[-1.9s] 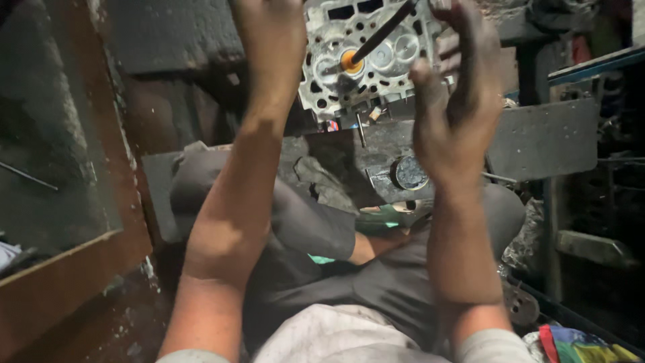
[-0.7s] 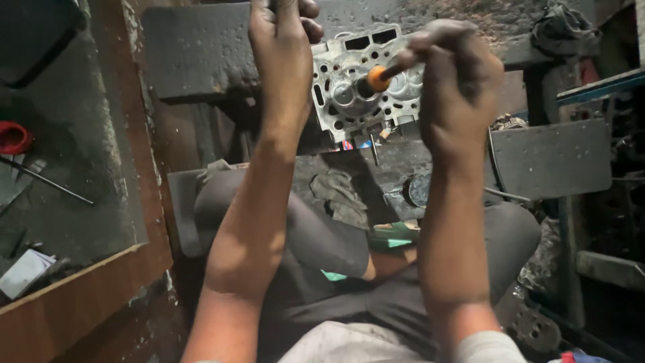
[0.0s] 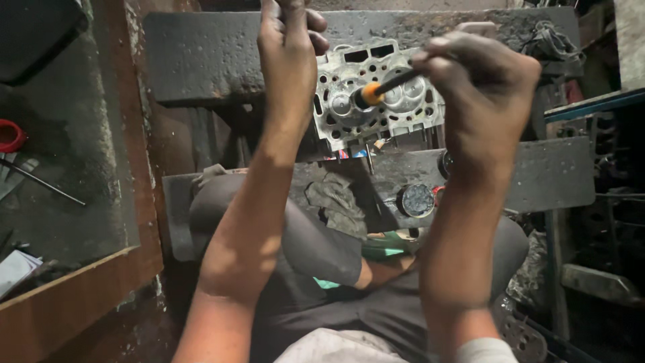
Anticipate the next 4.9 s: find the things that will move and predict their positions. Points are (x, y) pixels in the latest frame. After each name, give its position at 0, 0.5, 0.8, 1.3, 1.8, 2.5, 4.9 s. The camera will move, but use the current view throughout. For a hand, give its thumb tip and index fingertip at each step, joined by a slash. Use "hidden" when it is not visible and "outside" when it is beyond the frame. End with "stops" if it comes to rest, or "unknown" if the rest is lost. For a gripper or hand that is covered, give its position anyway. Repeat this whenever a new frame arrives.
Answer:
valve lapping stick with orange suction cup: (394, 83) (375, 88) (386, 86) (370, 96) (374, 89) hidden (398, 84)
left hand: outside/(312, 6) (300, 0)/(317, 12) outside/(316, 2) outside/(317, 8) outside/(323, 11) (404, 39)/outside (325, 69)/(297, 28)
right hand: (424, 66)/(426, 53) (387, 69)/(397, 58) (437, 52)/(434, 52) (364, 78)/(401, 75) outside/(413, 46) (429, 42)/(394, 26) unknown

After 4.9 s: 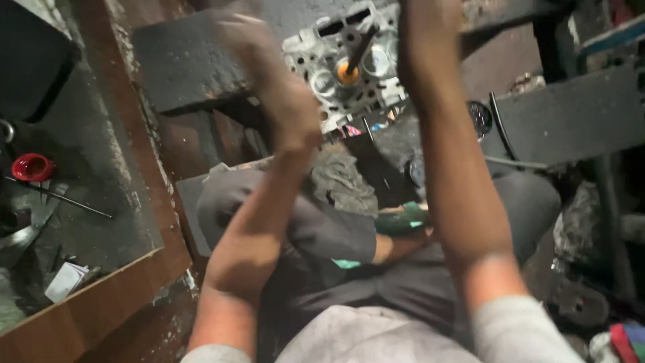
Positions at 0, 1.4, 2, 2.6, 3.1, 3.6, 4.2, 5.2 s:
valve lapping stick with orange suction cup: (361, 48) (346, 55) (356, 40) (351, 46) (350, 54) (353, 44) (351, 47) (336, 58)
left hand: (279, 48)/(243, 9) outside outside outside outside outside outside outside

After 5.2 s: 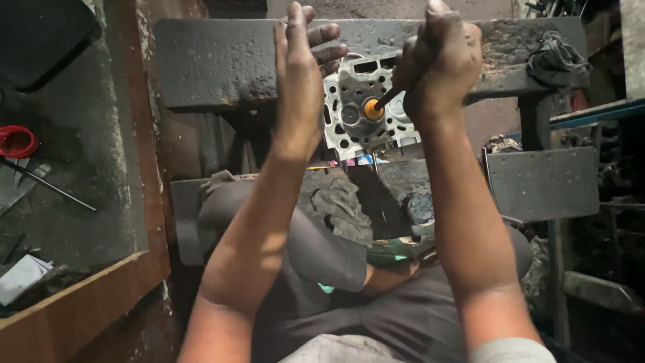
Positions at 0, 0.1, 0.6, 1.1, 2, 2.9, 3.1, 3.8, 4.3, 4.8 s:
valve lapping stick with orange suction cup: (385, 100) (385, 101) hidden hidden hidden (395, 114) (394, 113) (392, 108) (411, 104) (395, 98)
left hand: (289, 12)/(314, 9) (294, 10)/(317, 10) (422, 8)/outside outside (441, 66)/outside (458, 123)/(446, 50) (436, 36)/outside (462, 135)/(433, 69) (270, 19)/(256, 1) (297, 6)/outside
right hand: (442, 5)/(438, 52) (452, 14)/(439, 57) (418, 74)/(397, 51) (431, 79)/(404, 52) (450, 39)/(429, 25) (486, 23)/(461, 13) (441, 68)/(424, 39) (481, 6)/outside (439, 90)/(433, 81) (409, 95)/(423, 87)

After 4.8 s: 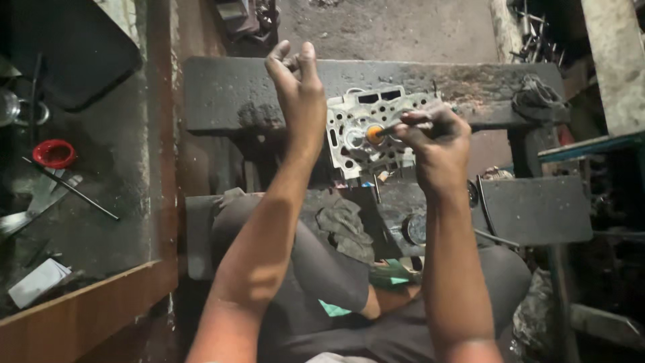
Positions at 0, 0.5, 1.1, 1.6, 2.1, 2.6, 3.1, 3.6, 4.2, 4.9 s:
valve lapping stick with orange suction cup: (391, 129) (391, 135) (404, 127) (391, 126) (391, 133) (391, 132) (395, 135) (404, 132) (399, 131) (401, 122)
left hand: (309, 53)/(292, 48) (307, 58)/(303, 57) (313, 57)/(315, 62) (316, 58)/(319, 61) (321, 56)/(322, 60) (321, 54)/(322, 59) (315, 50)/(319, 56) (316, 49)/(320, 54) (316, 46)/(320, 52) (323, 52)/(327, 58)
right hand: (403, 126)/(414, 121) (399, 129)/(396, 123) (423, 114)/(424, 105) (398, 124)/(413, 120) (402, 124)/(400, 117) (419, 122)/(416, 108) (411, 119)/(412, 116) (418, 115)/(418, 104) (391, 126)/(418, 114) (437, 116)/(427, 113)

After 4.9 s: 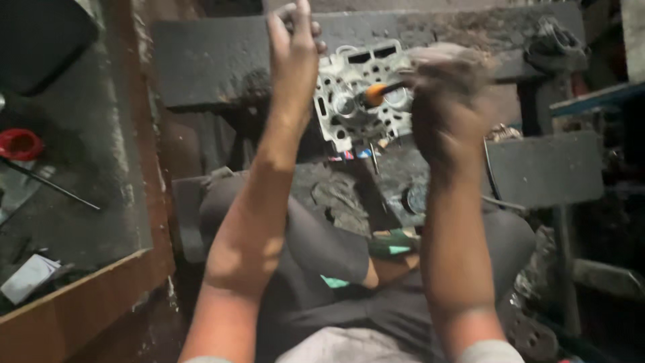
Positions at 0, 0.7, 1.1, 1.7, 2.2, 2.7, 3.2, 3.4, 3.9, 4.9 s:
valve lapping stick with orange suction cup: (391, 88) (384, 88) (390, 88) (398, 93) (394, 93) (393, 100) (406, 89) (389, 88) (406, 85) (388, 101)
left hand: (302, 14)/(308, 20) (310, 18)/(315, 26) (309, 16)/(313, 23) (316, 12)/(317, 17) (314, 16)/(318, 22) (317, 10)/(320, 17) (315, 1)/(319, 10) (314, 10)/(316, 19) (310, 10)/(313, 19) (305, 9)/(306, 15)
right hand: (429, 78)/(419, 76) (408, 83)/(407, 72) (417, 79)/(427, 57) (405, 77)/(403, 73) (417, 84)/(412, 71) (404, 88)/(412, 78) (417, 83)/(410, 83) (384, 94)/(397, 83) (421, 73)/(425, 59) (376, 102)/(396, 78)

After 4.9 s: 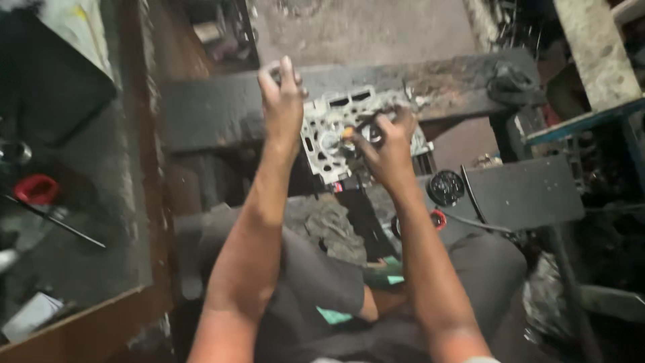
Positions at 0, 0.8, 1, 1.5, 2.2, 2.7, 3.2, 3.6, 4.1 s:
valve lapping stick with orange suction cup: (360, 128) (567, 212) (548, 195) (551, 194) (532, 198) (477, 176) (471, 185) (497, 188) (479, 196)
metal engine valve: hidden (568, 180) (542, 169) (540, 168) (531, 186) (413, 216) (407, 209) (421, 213) (387, 218)
dark grey rag: (513, 85) (513, 85) (513, 85) (520, 77) (442, 192) (413, 173) (414, 171) (420, 179) (395, 297)
left hand: (284, 54)/(286, 59) (426, 114)/(421, 84) (491, 111)/(497, 86) (497, 70)/(509, 66) (430, 197)/(434, 169) (397, 211)/(391, 206) (418, 219)/(404, 208) (411, 232)/(390, 227) (369, 255)/(362, 250)
right hand: (350, 129)/(365, 109) (600, 205)/(575, 201) (572, 196)/(552, 193) (572, 198)/(554, 192) (556, 182)/(536, 186) (455, 183)/(445, 193) (437, 186)/(429, 197) (466, 185)/(457, 193) (465, 210)/(479, 214)

